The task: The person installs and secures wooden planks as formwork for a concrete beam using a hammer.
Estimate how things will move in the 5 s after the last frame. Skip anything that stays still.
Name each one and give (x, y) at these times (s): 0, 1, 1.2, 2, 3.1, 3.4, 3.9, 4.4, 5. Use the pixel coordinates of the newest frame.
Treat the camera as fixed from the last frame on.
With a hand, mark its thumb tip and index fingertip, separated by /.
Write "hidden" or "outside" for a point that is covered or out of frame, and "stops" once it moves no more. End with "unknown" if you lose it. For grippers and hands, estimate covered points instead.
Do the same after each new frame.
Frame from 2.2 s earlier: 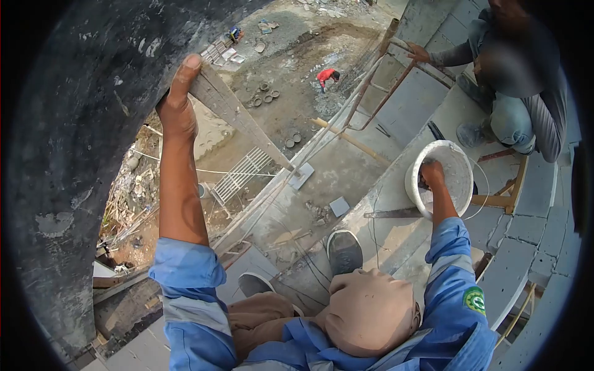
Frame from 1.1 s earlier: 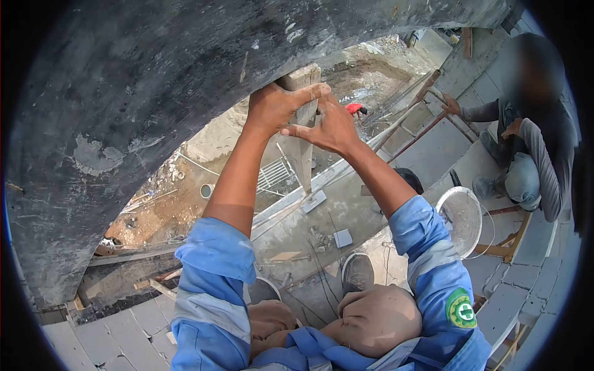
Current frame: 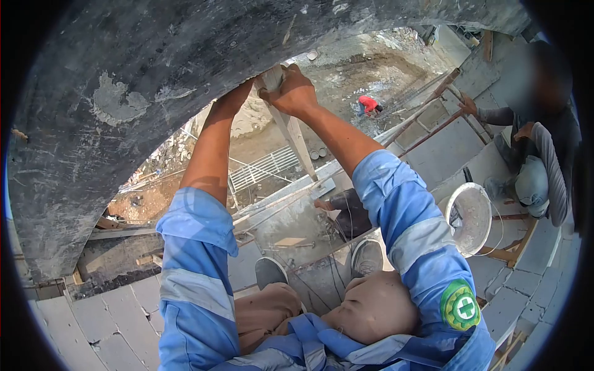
long wooden post: (286, 121) (212, 169) (190, 188) (161, 203) (153, 207) (153, 206) (156, 205) (156, 203) (187, 173)
left hand: (261, 69)/(251, 55) (172, 144)/(164, 136) (170, 184)/(162, 174) (159, 210)/(145, 195) (151, 214)/(134, 198) (152, 215)/(136, 199) (155, 215)/(140, 200) (153, 213)/(139, 198) (184, 178)/(172, 161)
right hand: (263, 94)/(277, 71) (193, 178)/(195, 133) (197, 203)/(188, 155) (204, 217)/(184, 179) (200, 220)/(180, 181) (201, 220)/(180, 182) (203, 219)/(184, 184) (203, 216)/(183, 180) (224, 194)/(210, 149)

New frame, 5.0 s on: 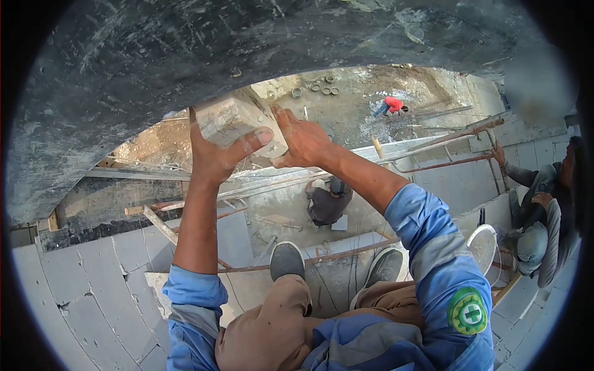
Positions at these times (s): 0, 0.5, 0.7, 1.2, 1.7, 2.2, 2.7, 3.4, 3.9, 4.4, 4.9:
long wooden post: (249, 125) (346, 114) (358, 111) (362, 106) (396, 108) (421, 102) (465, 118) (464, 117) (468, 119) (464, 125) (471, 117)
left hand: (265, 132)/(243, 103) (330, 59)/(323, 40) (334, 45)/(324, 21) (319, 38)/(308, 13) (394, 40)/(381, 15) (447, 45)/(432, 26) (502, 96)/(484, 72) (504, 104)/(487, 67) (502, 104)/(486, 73) (496, 105)/(482, 72) (496, 106)/(481, 76)
right hand: (277, 163)/(277, 105) (329, 109)/(341, 68) (346, 102)/(358, 62) (349, 88)/(358, 52) (385, 89)/(393, 64) (429, 119)/(437, 109) (460, 118)/(459, 117) (477, 95)/(479, 99) (474, 96)/(476, 102) (472, 99)/(473, 106) (485, 122)/(475, 121)

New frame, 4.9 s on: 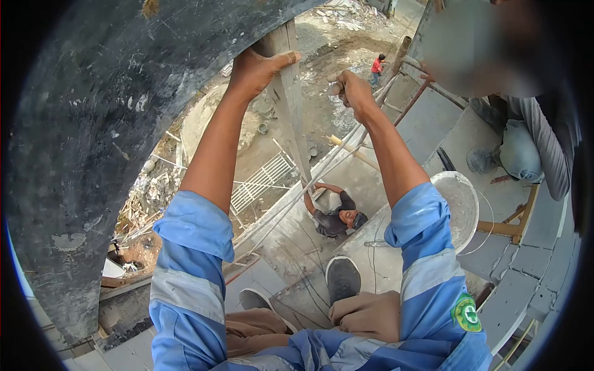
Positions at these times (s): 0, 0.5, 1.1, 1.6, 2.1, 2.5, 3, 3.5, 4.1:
long wooden post: (289, 102) (285, 109) (302, 112) (271, 135) (279, 106) (289, 99) (289, 109) (289, 95) (285, 89)
left hand: (300, 60)/(275, 45) (298, 60)/(263, 36) (296, 87)/(296, 81) (259, 87)/(246, 76) (259, 41)/(256, 35) (242, 28)/(248, 25) (243, 21)/(249, 18) (236, 22)/(244, 20) (242, 23)/(244, 21)
right hand: (335, 77)/(327, 84) (331, 64)/(321, 64) (293, 65)/(277, 71) (318, 51)/(312, 45) (291, 65)/(296, 48) (322, 161)/(320, 161) (314, 197)/(314, 197) (375, 38)/(355, 43) (315, 24)/(304, 34)

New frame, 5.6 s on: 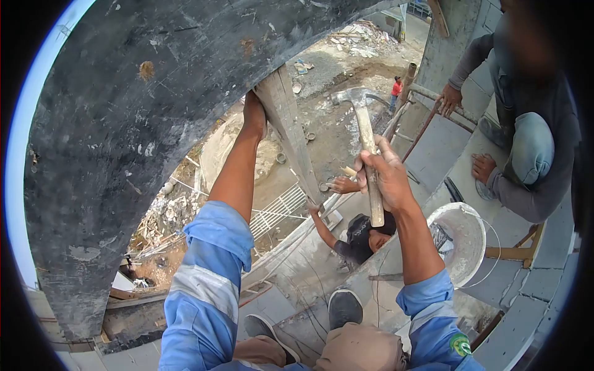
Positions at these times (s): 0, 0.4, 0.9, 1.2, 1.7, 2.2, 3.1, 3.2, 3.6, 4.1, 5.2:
long wooden post: (290, 132) (292, 133) (289, 136) (290, 137) (284, 142) (284, 138) (281, 142) (280, 142) (280, 142) (277, 144) (275, 146)
claw hammer with wooden handle: (368, 144) (390, 82) (325, 112) (398, 76) (319, 113) (352, 87) (395, 76) (343, 97) (327, 105) (330, 107) (316, 125)
left hand: (250, 84)/(264, 81) (251, 89)/(265, 87) (251, 89)/(263, 84) (252, 92)/(260, 88) (246, 91)/(260, 86) (247, 92)/(259, 87) (244, 96)/(256, 91) (243, 93)/(257, 88) (241, 90)/(257, 87) (244, 96)/(260, 91) (245, 98)/(256, 94)
right hand: (368, 143)/(358, 153) (381, 73)/(371, 83) (371, 62)/(362, 73) (377, 64)/(367, 75) (333, 86)/(326, 101) (351, 74)/(347, 91) (385, 69)/(379, 81) (357, 72)/(353, 87) (343, 82)/(345, 98) (348, 88)/(347, 102) (365, 74)/(361, 90)

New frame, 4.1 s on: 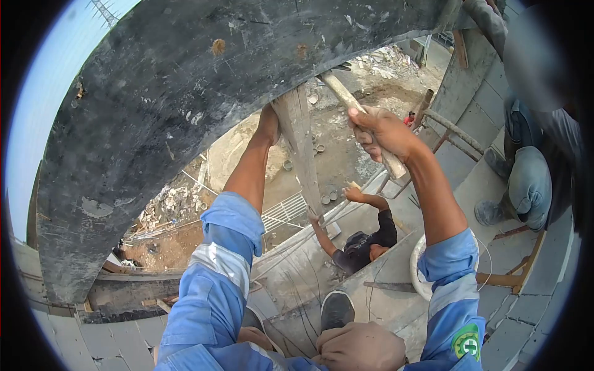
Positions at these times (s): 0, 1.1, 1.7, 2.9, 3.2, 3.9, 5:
long wooden post: (300, 144) (297, 145) (296, 145) (295, 149) (293, 150) (291, 150) (287, 150)
claw hammer with wooden handle: (357, 116) (341, 130) (404, 122) (395, 126) (353, 124) (328, 131) (334, 127)
left hand: (277, 94)/(291, 93) (277, 96)/(288, 95) (274, 95)/(286, 98) (269, 98)/(283, 100) (271, 96)/(282, 99) (273, 100)/(282, 106) (263, 99)/(279, 99)
right hand: (375, 103)/(372, 114) (390, 93)/(385, 106) (402, 110)/(396, 122) (384, 111)/(378, 126) (368, 113)/(362, 131) (355, 111)/(350, 131) (364, 106)/(353, 120)

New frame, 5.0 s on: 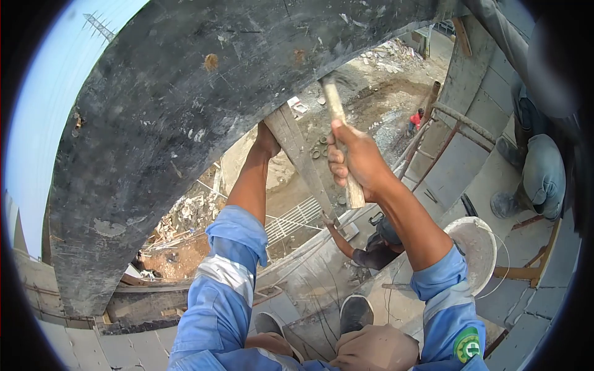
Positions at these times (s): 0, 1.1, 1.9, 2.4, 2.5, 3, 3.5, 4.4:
claw hammer with wooden handle: (341, 132) (382, 120) (333, 142) (350, 130) (387, 116) (328, 148) (339, 138) (381, 128)
left hand: (268, 106)/(285, 105) (268, 108)/(286, 108) (264, 106)/(286, 106) (265, 104)/(285, 105) (265, 105)/(286, 106) (272, 110)/(280, 117) (267, 110)/(279, 116) (274, 114)/(276, 121)
right hand: (370, 107)/(359, 122) (365, 116)/(357, 134) (357, 121)/(351, 137) (350, 124)/(350, 142) (373, 108)/(366, 123) (358, 116)/(355, 137) (334, 133)/(336, 153) (360, 119)/(355, 137)

